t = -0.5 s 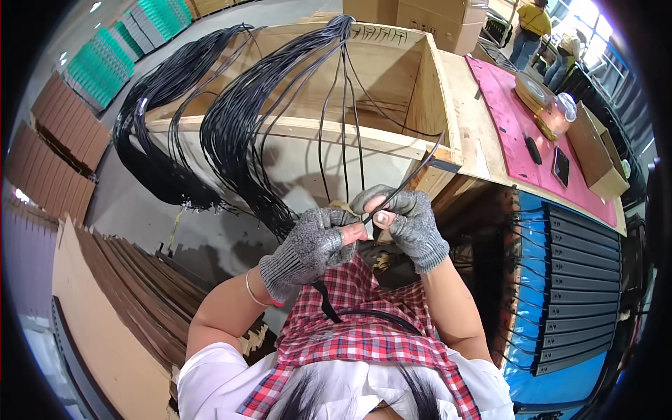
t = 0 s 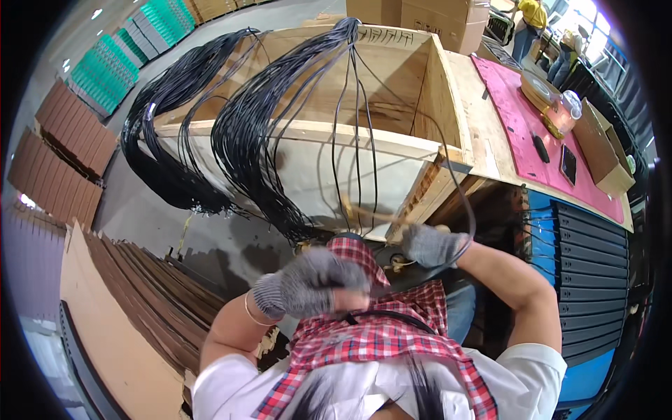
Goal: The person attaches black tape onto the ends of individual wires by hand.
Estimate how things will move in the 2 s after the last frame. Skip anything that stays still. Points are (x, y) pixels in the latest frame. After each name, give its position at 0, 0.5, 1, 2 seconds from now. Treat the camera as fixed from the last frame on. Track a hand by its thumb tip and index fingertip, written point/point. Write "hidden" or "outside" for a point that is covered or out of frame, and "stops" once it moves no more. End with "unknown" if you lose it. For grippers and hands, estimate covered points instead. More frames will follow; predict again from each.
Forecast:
single black wire: (443, 145) (447, 135) (446, 130) (424, 137)
black tape strip with tan backing: (383, 217) (383, 231) (363, 244) (431, 222)
left hand: (363, 285)/(361, 288) (376, 234)/(382, 242) (359, 239)/(355, 242) (394, 186)/(395, 196)
right hand: (399, 264)/(392, 257) (392, 212)/(387, 222) (367, 238)/(377, 243) (483, 206)/(458, 223)

